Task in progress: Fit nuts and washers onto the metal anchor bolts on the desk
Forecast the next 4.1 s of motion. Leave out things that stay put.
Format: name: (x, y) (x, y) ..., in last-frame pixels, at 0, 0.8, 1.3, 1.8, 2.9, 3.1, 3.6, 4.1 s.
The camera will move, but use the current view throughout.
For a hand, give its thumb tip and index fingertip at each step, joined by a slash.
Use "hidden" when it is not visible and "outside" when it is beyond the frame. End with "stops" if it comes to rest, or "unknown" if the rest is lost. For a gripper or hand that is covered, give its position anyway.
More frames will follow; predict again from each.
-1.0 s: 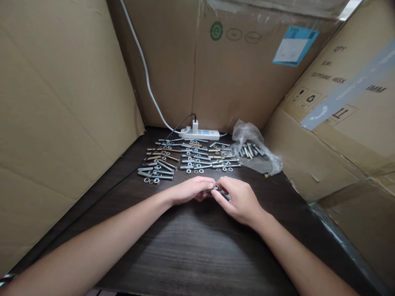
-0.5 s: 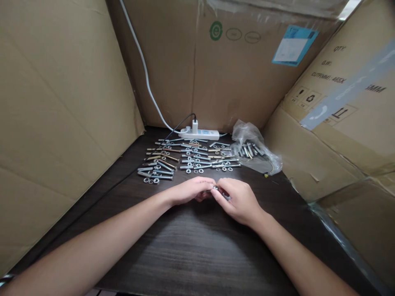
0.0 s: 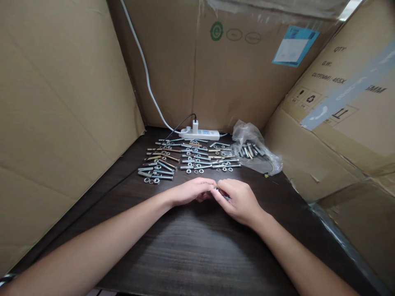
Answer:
assembled silver anchor bolt: (220, 192) (214, 191) (215, 191) (216, 190) (213, 188) (213, 189) (222, 180) (225, 181)
small steel nut: (216, 188) (216, 188) (216, 188) (218, 189) hidden hidden (229, 174) hidden
left hand: (218, 190)/(213, 196) (217, 189)/(216, 193) (217, 188)/(215, 192) (218, 188)/(216, 191) (216, 189)/(211, 188) (215, 190)/(211, 188) (219, 188)/(215, 193) (219, 187)/(222, 191)
right hand: (214, 191)/(223, 198) (218, 189)/(226, 200) (221, 188)/(227, 199) (222, 186)/(230, 200) (216, 189)/(216, 192) (217, 187)/(216, 193) (229, 176)/(228, 179) (227, 174)/(223, 176)

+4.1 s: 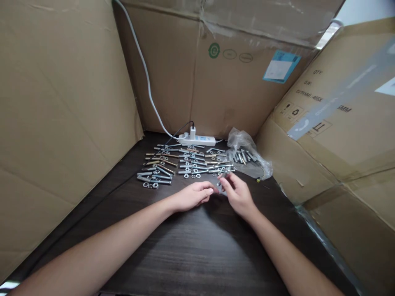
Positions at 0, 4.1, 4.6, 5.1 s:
assembled silver anchor bolt: (221, 186) hidden (249, 150) hidden
left hand: (216, 191)/(218, 195) (213, 199)/(213, 203) stops

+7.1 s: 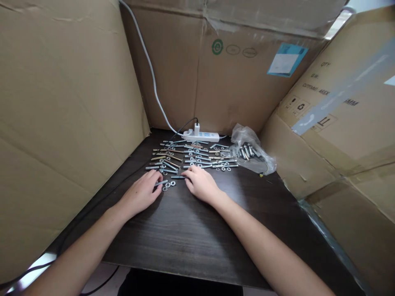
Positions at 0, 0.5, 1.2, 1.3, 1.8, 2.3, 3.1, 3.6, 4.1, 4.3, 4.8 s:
silver threaded bolt: (179, 177) (192, 179) (212, 171) (211, 172) (211, 176) (211, 175) (215, 172) (215, 175) (214, 178) stops
silver expansion sleeve: (161, 183) (181, 183) (201, 169) (202, 168) (207, 174) (210, 174) (220, 175) (222, 177) (220, 180) stops
flat steel washer: (168, 185) (185, 185) (201, 188) (201, 188) (201, 188) (201, 188) (201, 188) (201, 187) (207, 178) stops
thin spring washer: (165, 189) (184, 191) (196, 193) stops
silver hex nut: (173, 183) (188, 181) (206, 181) stops
left hand: (162, 185)/(162, 184) (180, 185)/(178, 187) (203, 172)/(203, 170) (204, 172)/(204, 170) (207, 178)/(208, 176) (206, 174)/(207, 175) (198, 185)/(204, 186) (201, 190)/(202, 189) (206, 180)/(207, 181) (206, 180)/(207, 181) (208, 177)/(207, 178)
right hand: (187, 179)/(183, 176) (198, 182)/(194, 180) (220, 177)/(216, 175) (219, 178)/(215, 176) (216, 181)/(209, 176) (215, 179)/(209, 172) (221, 177)/(216, 179) (220, 178)/(218, 181) (217, 182)/(216, 185) stops

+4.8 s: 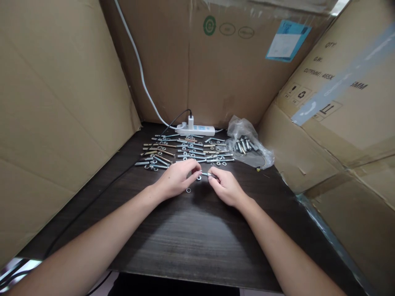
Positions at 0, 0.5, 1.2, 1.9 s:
flat steel washer: (201, 173) (203, 170) (205, 175) (210, 173)
left hand: (200, 173)/(199, 174) (199, 172)/(202, 171) (200, 177)/(202, 174) (188, 188)/(191, 190)
right hand: (210, 178)/(210, 182) (210, 176)/(210, 180) (206, 178)/(203, 177) (208, 176)/(207, 176)

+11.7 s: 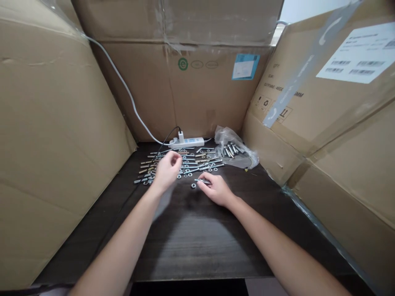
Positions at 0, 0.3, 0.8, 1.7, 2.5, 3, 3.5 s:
thin spring washer: hidden (191, 171) (193, 178) (198, 179) hidden hidden hidden
left hand: (179, 160)/(179, 162) (193, 172)/(191, 172) (193, 179)/(194, 177) (194, 182)/(197, 180) (194, 189)/(194, 187) (196, 187)/(198, 182) (195, 186)/(199, 184)

